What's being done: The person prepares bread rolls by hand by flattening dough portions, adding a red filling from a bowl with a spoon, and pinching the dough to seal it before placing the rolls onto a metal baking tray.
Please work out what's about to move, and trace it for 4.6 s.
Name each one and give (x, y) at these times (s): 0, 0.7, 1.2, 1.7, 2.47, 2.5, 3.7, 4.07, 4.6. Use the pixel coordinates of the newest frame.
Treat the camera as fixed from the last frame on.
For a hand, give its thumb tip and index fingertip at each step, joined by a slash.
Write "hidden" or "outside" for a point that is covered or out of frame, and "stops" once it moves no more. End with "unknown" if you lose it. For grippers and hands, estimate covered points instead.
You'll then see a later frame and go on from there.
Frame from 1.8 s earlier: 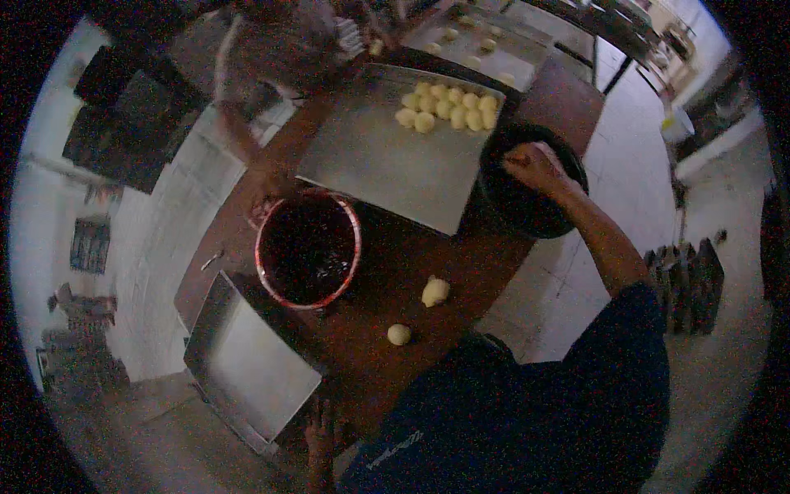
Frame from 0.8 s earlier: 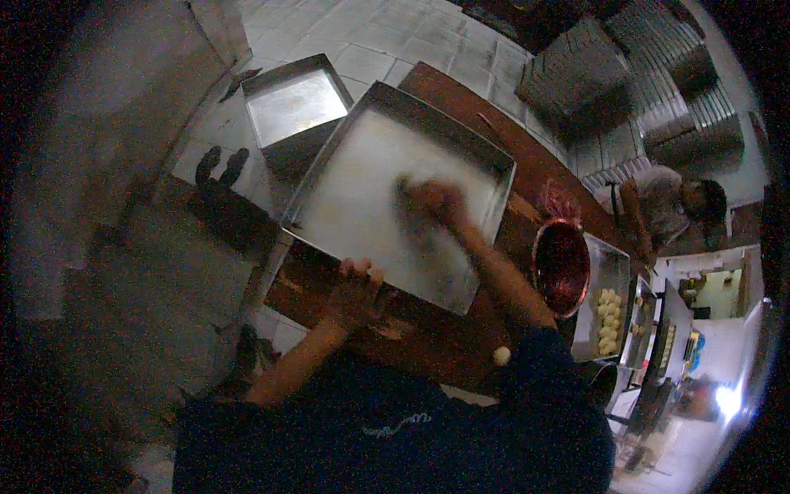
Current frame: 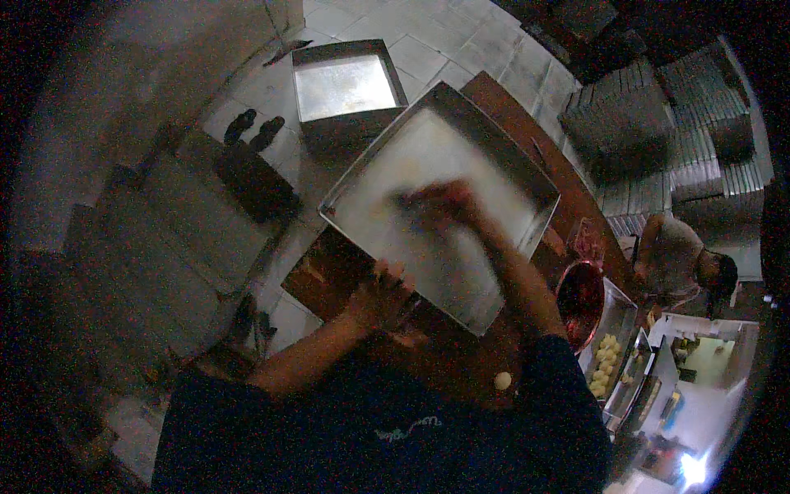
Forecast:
square metal baking tray: (434, 207) (447, 207) (424, 199) (441, 204) (481, 222) stops
red-handled pastry brush: (417, 200) (440, 300) (605, 400) (580, 398) hidden hidden hidden hidden hidden
metal spoon: (518, 313) (518, 313) (518, 313) (518, 313) (518, 313) (518, 313) (533, 303) (533, 325) (595, 316)
dough ball: (502, 380) (502, 380) (502, 380) (502, 380) (516, 340) (520, 332) (497, 287) stops
dough ball: (523, 389) (523, 389) (523, 389) (523, 389) (523, 389) (523, 389) (487, 359) (498, 360) (504, 353)
left hand: (416, 306)/(409, 280) (402, 302)/(396, 281) (385, 286)/(380, 261) (407, 318)/(405, 293) (444, 316)/(428, 292) (446, 315)/(429, 291) (448, 332)/(464, 319) (471, 348)/(483, 331) (499, 360)/(518, 335)
right hand: (429, 190)/(426, 185) (439, 312)/(438, 301) (604, 392)/(599, 399) (572, 400)/(576, 398) (500, 336)/(509, 322) (501, 325)/(510, 310) (520, 311)/(524, 310) (527, 328)/(531, 329) (598, 318)/(599, 309)

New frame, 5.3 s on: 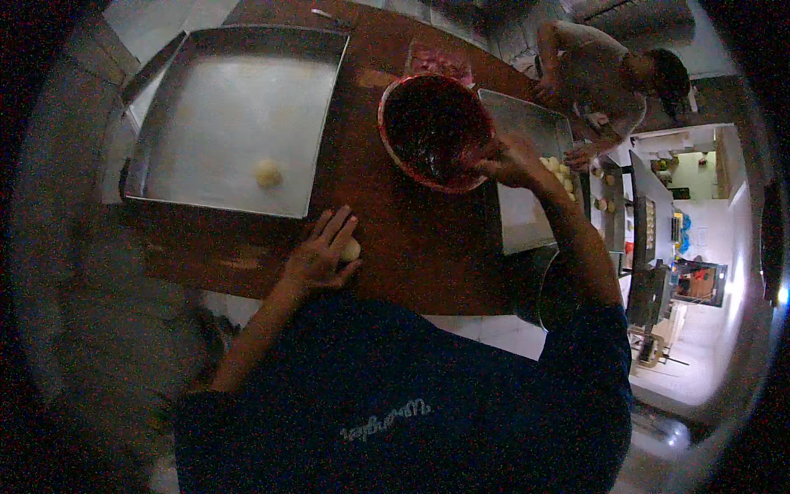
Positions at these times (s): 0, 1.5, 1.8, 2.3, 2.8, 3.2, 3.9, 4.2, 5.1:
metal spoon: (467, 161) (370, 211) (382, 208) (378, 199) (375, 192) stops
dough ball: (349, 251) (383, 224) (352, 214) (378, 231) (357, 227) (352, 238) (365, 228) (351, 229) (433, 253)
left hand: (356, 262)/(351, 220) (330, 198)/(356, 190) (283, 183)/(322, 172) (331, 214)/(348, 204) (327, 219)/(321, 196) (347, 236)/(344, 218) (379, 231)/(373, 204) (378, 225)/(367, 220) (258, 234)/(251, 217)
right hand: (478, 167)/(480, 157) (381, 249)/(375, 225) (390, 236)/(388, 211) (358, 233)/(359, 206) (355, 231)/(353, 213) (364, 253)/(357, 231) (369, 241)/(364, 228) (377, 268)/(380, 231) (430, 236)/(437, 237)

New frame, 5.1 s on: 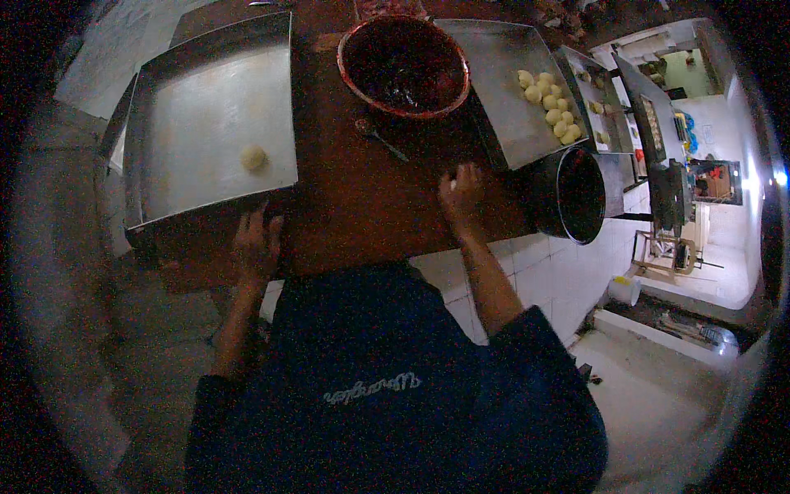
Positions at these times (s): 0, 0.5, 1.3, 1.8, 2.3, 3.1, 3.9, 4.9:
metal spoon: (380, 138) (380, 138) (380, 138) (380, 138) (380, 138) (380, 138) (380, 138) (471, 139)
dough ball: (453, 185) (443, 199) (258, 100) (250, 125) stops
dough ball: (525, 79) (525, 79) (525, 79) (525, 79) (525, 79) (515, 82) (313, 243) (328, 274)
dough ball: (533, 94) (533, 94) (533, 94) (533, 94) (533, 94) (515, 96) (473, 228) (463, 220)
left hand: (277, 218)/(265, 205) (277, 224)/(265, 208) (287, 224)/(275, 211) (303, 217)/(291, 203) (280, 214)/(265, 200) (331, 235)/(297, 222) (332, 252)/(313, 226) (335, 283)/(321, 251)
right hand: (446, 170)/(452, 169) (430, 195)/(448, 182) (246, 112)/(264, 89) (255, 108)/(266, 96) (375, 233)/(374, 222) (512, 93)/(512, 73) (484, 235)/(470, 200) (465, 164)/(453, 157)

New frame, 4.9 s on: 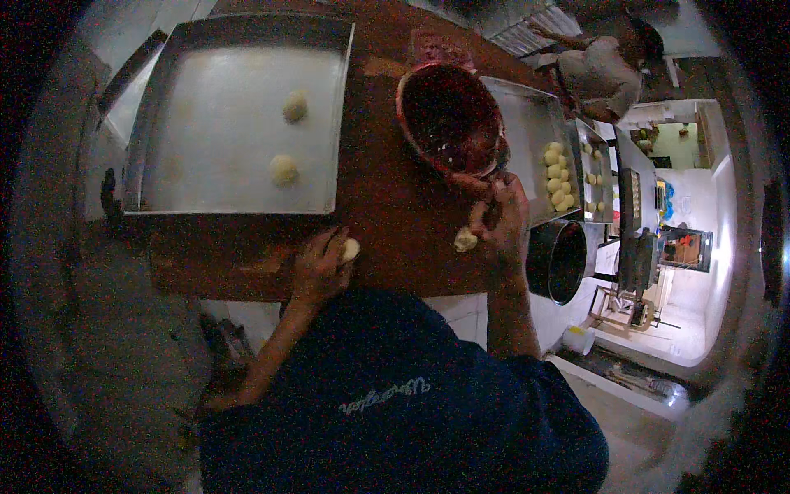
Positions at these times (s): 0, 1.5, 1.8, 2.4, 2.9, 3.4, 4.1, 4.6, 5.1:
metal spoon: (499, 167) (431, 75) (467, 106) (444, 157) (436, 141) (405, 200) (422, 186) stops
dough ball: (348, 249) (375, 204) (371, 209) (369, 215) (391, 203) (401, 217) (389, 214) (392, 234) (403, 240)
left hand: (346, 262)/(343, 230) (365, 213)/(365, 193) (365, 219)/(361, 195) (363, 218)/(363, 199) (384, 216)/(385, 193) (381, 219)/(389, 205) (367, 218)/(388, 201) (393, 231)/(391, 217) (390, 242)/(390, 220)
right hand: (496, 181)/(486, 175) (449, 78)/(429, 73) (475, 111)/(468, 106) (459, 164)/(460, 154) (448, 149)/(439, 145) (426, 225)/(426, 200) (423, 203)/(454, 184) (416, 255)/(407, 225) (418, 241)/(415, 230)

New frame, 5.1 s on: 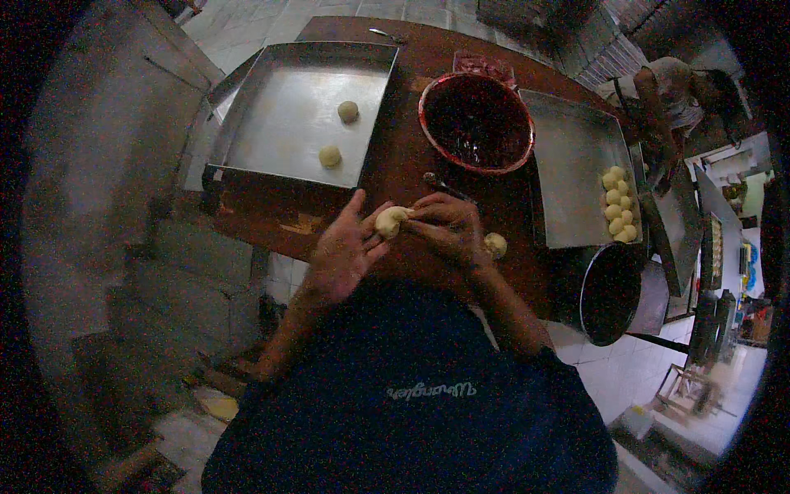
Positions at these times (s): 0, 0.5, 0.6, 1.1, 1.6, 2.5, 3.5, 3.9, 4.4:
dough ball: (391, 222) (391, 234) (390, 229) (370, 187) (404, 218) (413, 204) (302, 117) (227, 112) (227, 112)
left hand: (360, 210)/(375, 193) (383, 231)/(389, 215) (378, 228)/(386, 215) (408, 189)/(410, 188) (350, 214)/(336, 179) (297, 203)/(288, 189) (334, 210)/(319, 195) (321, 204)/(311, 197) (293, 201)/(279, 184)
right hand: (410, 228)/(408, 214) (402, 242)/(394, 220) (408, 238)/(400, 219) (399, 216)/(395, 203) (412, 242)/(420, 225) (424, 233)/(440, 215) (319, 150)/(322, 129) (349, 191)/(350, 147) (506, 260)/(523, 256)

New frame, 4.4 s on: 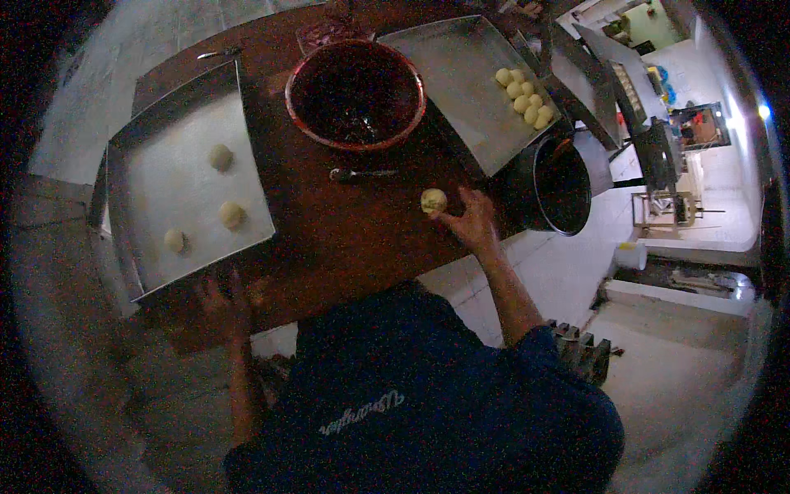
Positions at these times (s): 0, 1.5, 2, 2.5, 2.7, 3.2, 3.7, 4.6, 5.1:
metal spoon: (362, 174) (407, 181) (385, 113) (407, 99) (396, 92) (397, 135) (394, 130) (383, 216) hidden
dough ball: (433, 201) (319, 255) (313, 292) (317, 276) (309, 273) (331, 259) (343, 264) (369, 218) (340, 233)
left hand: (233, 278)/(209, 273) (329, 264)/(305, 232) (330, 298)/(287, 264) (336, 281)/(289, 243) (327, 278)/(281, 239) (346, 272)/(313, 243) (353, 278)/(342, 249) (284, 240)/(353, 192) (294, 255)/(311, 225)
right hand: (445, 203)/(458, 190) (426, 186)/(421, 187) (423, 125)/(411, 111) (435, 100)/(440, 100) (427, 95)/(425, 97) (424, 138)/(418, 134) (405, 125)/(408, 126) (415, 236)/(396, 217) (390, 237)/(376, 205)

